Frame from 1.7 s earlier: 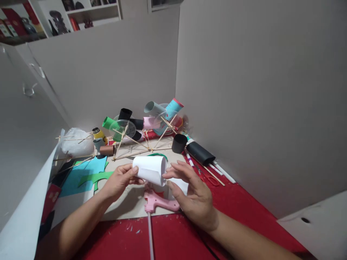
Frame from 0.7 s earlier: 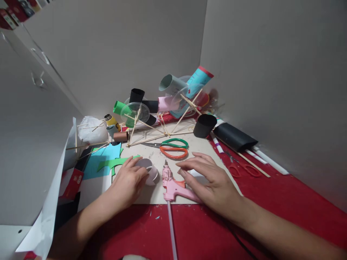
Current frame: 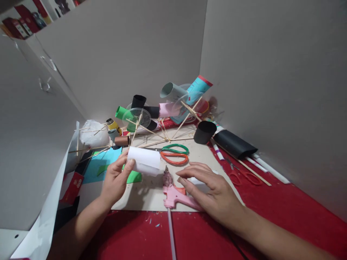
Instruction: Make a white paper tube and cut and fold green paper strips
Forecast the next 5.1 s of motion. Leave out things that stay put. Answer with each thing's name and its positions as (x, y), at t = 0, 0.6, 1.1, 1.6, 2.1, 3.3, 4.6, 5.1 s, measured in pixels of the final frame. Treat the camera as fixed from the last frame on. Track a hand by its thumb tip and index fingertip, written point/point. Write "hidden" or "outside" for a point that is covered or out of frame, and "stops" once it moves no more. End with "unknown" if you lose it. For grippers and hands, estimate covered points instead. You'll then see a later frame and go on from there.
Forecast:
white paper tube: (144, 161) (159, 172) (163, 174) (164, 176) (166, 176) (166, 175) (145, 161) (132, 170)
left hand: (134, 162)/(139, 167) (147, 170)/(153, 174) (147, 173)/(153, 179) (147, 176)/(151, 189) (150, 180)/(159, 191) (162, 185)/(163, 183) (138, 169)/(140, 162) (126, 189)/(129, 178)
right hand: (182, 179)/(179, 180) (179, 184)/(178, 181) (179, 179)/(183, 184) (181, 178)/(186, 183) (182, 176)/(188, 182) (183, 178)/(188, 173) (187, 203)/(180, 196) (191, 204)/(180, 195)

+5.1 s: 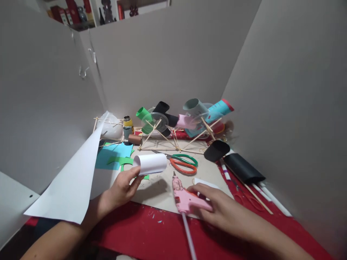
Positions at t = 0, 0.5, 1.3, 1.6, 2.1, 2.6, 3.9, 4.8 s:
white paper tube: (150, 164) (155, 170) (167, 180) (168, 181) (168, 181) (166, 180) (159, 175) (155, 170)
pink hot glue gun: (187, 199) (226, 201) (196, 203) (195, 206) (197, 208) (200, 207) (204, 206) (201, 197)
left hand: (141, 179)/(146, 170) (144, 183)/(151, 174) (153, 191)/(162, 179) (153, 194)/(162, 179) (154, 193)/(163, 179) (152, 192)/(161, 179) (146, 185)/(155, 178) (143, 180)/(150, 172)
right hand: (199, 207)/(189, 197) (208, 208)/(189, 192) (188, 212)/(196, 216) (186, 215)/(196, 217) (187, 216)/(199, 220) (189, 214)/(202, 217) (193, 209)/(198, 211) (191, 198)/(197, 202)

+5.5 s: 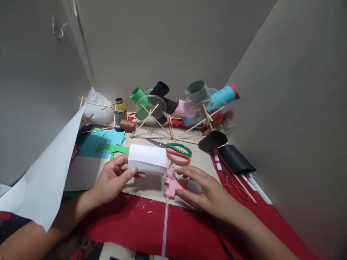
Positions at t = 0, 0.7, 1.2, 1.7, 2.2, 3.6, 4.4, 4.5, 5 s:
white paper tube: (147, 160) (156, 172) (154, 175) (157, 175) (159, 176) (156, 177) (163, 174) (163, 174) (159, 174)
pink hot glue gun: (173, 186) (167, 199) stops
left hand: (138, 169)/(141, 162) (151, 187)/(153, 173) (151, 183)/(154, 179) (150, 180)/(152, 178) (147, 174)/(144, 180) (154, 182)/(158, 180) (146, 174)/(148, 165) (147, 174)/(148, 164) (148, 173)/(144, 178)
right hand: (179, 190)/(174, 176) (167, 183)/(165, 189) (164, 187)/(159, 191) (166, 184)/(163, 187) (168, 185)/(162, 184) (166, 187)/(159, 185) (173, 177)/(169, 178) (174, 176)/(169, 178) (172, 181)/(168, 187)

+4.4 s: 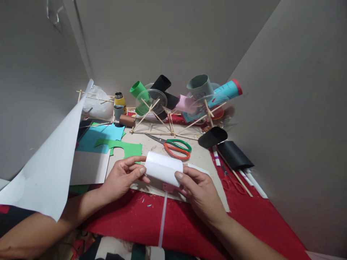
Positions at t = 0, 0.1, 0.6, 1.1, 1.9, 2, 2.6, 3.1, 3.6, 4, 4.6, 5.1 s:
white paper tube: (164, 169) (164, 169) (160, 169) (159, 166) (172, 177) (175, 173) (205, 157) (207, 153) (207, 152) (207, 152) (211, 150) (210, 150)
left hand: (147, 169)/(149, 160) (148, 169)/(149, 159) (149, 167)/(144, 172) (150, 172)/(150, 173) (142, 184)/(156, 179) (139, 179)/(153, 174) (137, 167)/(146, 162) (139, 167)/(145, 163) stops
right hand: (174, 172)/(170, 173) (175, 171)/(170, 173) (172, 176)/(169, 181) (183, 169)/(175, 173) (177, 172)/(174, 162) (181, 168)/(179, 160) (221, 147)/(213, 142) (225, 140)/(220, 137) (208, 157)/(210, 134) (205, 155)/(211, 130) (206, 153)/(214, 128) (205, 153)/(214, 127)

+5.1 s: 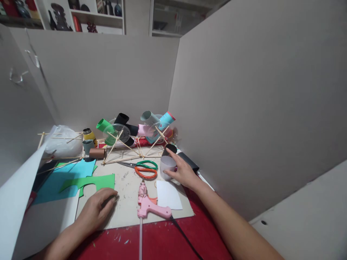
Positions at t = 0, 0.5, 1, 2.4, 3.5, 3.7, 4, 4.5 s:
white paper tube: (168, 168) (168, 168) (168, 168) (141, 178) (128, 187) (128, 190) (132, 190) (130, 194)
left hand: (114, 199)/(118, 196) (114, 200)/(118, 197) (114, 200)/(118, 198) (116, 206)/(119, 195) (114, 198)/(117, 202) (115, 199)/(116, 203) (119, 204)/(122, 204) (121, 206)/(123, 212)
right hand: (166, 170)/(165, 149) (166, 171)/(165, 149) (167, 173)/(168, 149) (150, 177)/(149, 186) (147, 185)/(147, 184) (140, 197)/(139, 189) (141, 192)/(142, 194) (136, 206)/(133, 198)

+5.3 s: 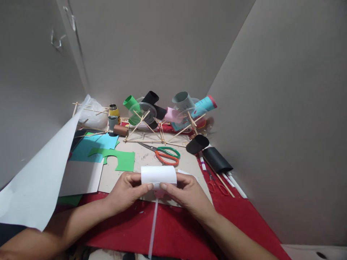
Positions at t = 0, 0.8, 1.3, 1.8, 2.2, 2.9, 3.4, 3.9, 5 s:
white paper tube: (159, 176) (165, 175) (163, 174) (163, 175) (165, 179) (162, 175) (164, 173) (164, 173) (164, 176)
left hand: (154, 185)/(159, 183) (160, 179)/(161, 186) (155, 170)/(150, 187) (162, 178)/(162, 181) (161, 181)/(166, 178) (155, 171)/(143, 184) (156, 174)/(152, 185) (154, 174)/(153, 184) (160, 183)/(163, 188)
right hand: (159, 185)/(157, 182) (167, 180)/(160, 175) (172, 174)/(163, 170) (164, 181)/(160, 173) (166, 179)/(161, 178) (170, 173)/(167, 176) (172, 170)/(167, 171) (170, 175)/(165, 170) (164, 184)/(161, 181)

